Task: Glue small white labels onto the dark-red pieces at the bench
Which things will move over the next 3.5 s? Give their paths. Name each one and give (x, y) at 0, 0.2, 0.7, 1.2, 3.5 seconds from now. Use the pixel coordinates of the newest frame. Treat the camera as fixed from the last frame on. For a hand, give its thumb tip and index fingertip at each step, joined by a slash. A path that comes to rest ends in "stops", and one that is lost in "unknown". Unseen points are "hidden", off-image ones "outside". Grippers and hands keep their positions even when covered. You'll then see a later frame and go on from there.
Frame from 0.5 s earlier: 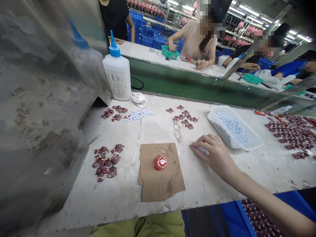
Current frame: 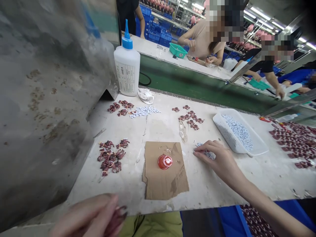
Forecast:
dark-red piece: hidden hidden (151, 184) (152, 185) (147, 179)
small white label: (193, 151) (190, 150) (172, 159) (170, 159) (151, 175)
right hand: (196, 151)/(196, 152) (194, 151)/(192, 153) (178, 162)/(173, 162) (177, 162)/(172, 163) (204, 170)/(198, 166)

